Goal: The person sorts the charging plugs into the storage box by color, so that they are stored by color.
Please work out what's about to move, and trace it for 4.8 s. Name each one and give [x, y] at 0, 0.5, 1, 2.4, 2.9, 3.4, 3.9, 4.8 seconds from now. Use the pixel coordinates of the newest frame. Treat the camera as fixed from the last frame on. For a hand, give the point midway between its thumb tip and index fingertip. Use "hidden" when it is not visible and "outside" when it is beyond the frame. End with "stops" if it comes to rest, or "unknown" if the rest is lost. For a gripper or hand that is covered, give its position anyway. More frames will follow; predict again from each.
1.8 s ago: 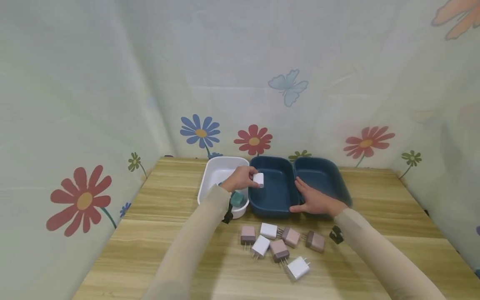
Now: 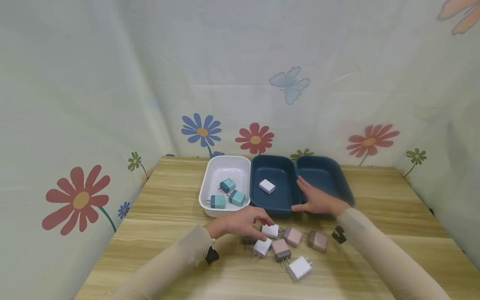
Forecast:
white charging plug: [263, 247] [264, 246] [264, 246] [266, 229] [268, 211] [266, 196] stops
left hand: [265, 230] [262, 242] [261, 245] [263, 229] [266, 212] [264, 196] [263, 192] [260, 194]

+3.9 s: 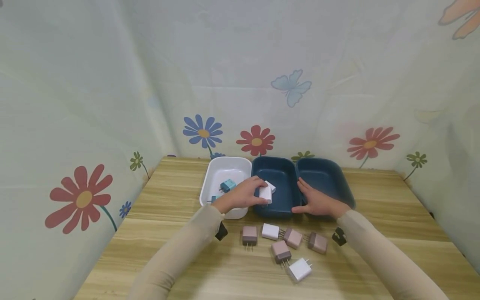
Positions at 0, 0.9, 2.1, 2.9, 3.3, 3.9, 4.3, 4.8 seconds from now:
white charging plug: [265, 194] [264, 195] [260, 202] stops
left hand: [263, 193] [261, 195] [262, 200] [273, 227] [270, 229] [268, 229] [268, 229] [268, 224]

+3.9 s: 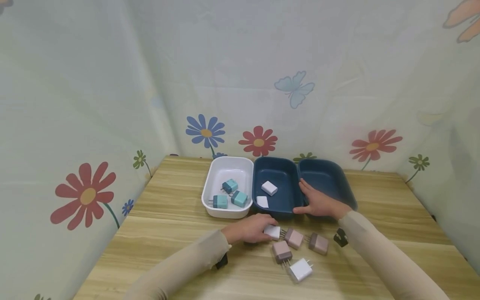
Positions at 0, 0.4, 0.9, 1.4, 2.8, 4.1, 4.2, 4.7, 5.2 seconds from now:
white charging plug: [273, 232] [273, 232] [273, 228] [271, 220] [276, 190] [280, 189] [281, 189] [284, 200] [284, 200]
left hand: [270, 230] [270, 230] [270, 225] [269, 218] [275, 188] [278, 186] [278, 187] [280, 186] [273, 185]

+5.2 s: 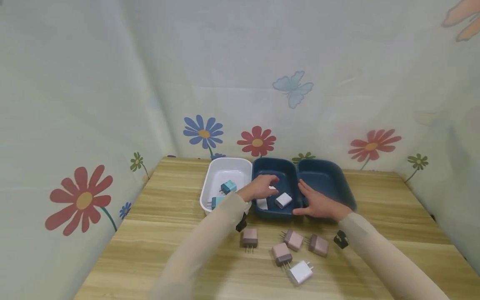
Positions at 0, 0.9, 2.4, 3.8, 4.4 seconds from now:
white charging plug: [301, 272] [301, 272] [302, 272] [294, 256] [280, 221]
left hand: [273, 185] [278, 213] [296, 269] [288, 253] [275, 221]

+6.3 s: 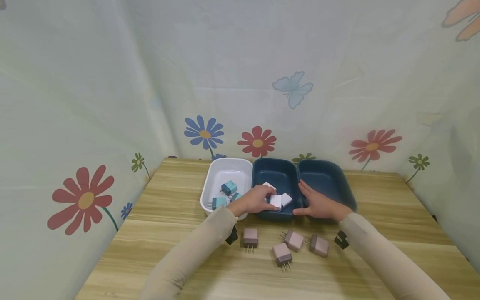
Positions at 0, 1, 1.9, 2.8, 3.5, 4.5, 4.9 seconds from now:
pink charging plug: [251, 238] [251, 238] [251, 238] [250, 234] [249, 233] [271, 228] [287, 213]
left hand: [272, 201] [267, 200] [260, 230] [249, 231] [248, 233] [270, 231] [287, 215]

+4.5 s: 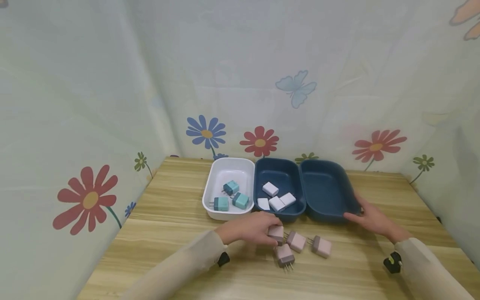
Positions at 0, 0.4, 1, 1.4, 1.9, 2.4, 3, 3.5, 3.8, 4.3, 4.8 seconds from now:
pink charging plug: [276, 233] [293, 218] [308, 203] [310, 197] [313, 191] [314, 191] [316, 198] stops
left hand: [274, 234] [291, 218] [306, 205] [307, 198] [310, 193] [311, 193] [309, 188] [298, 190] [295, 196] [294, 215] [288, 236]

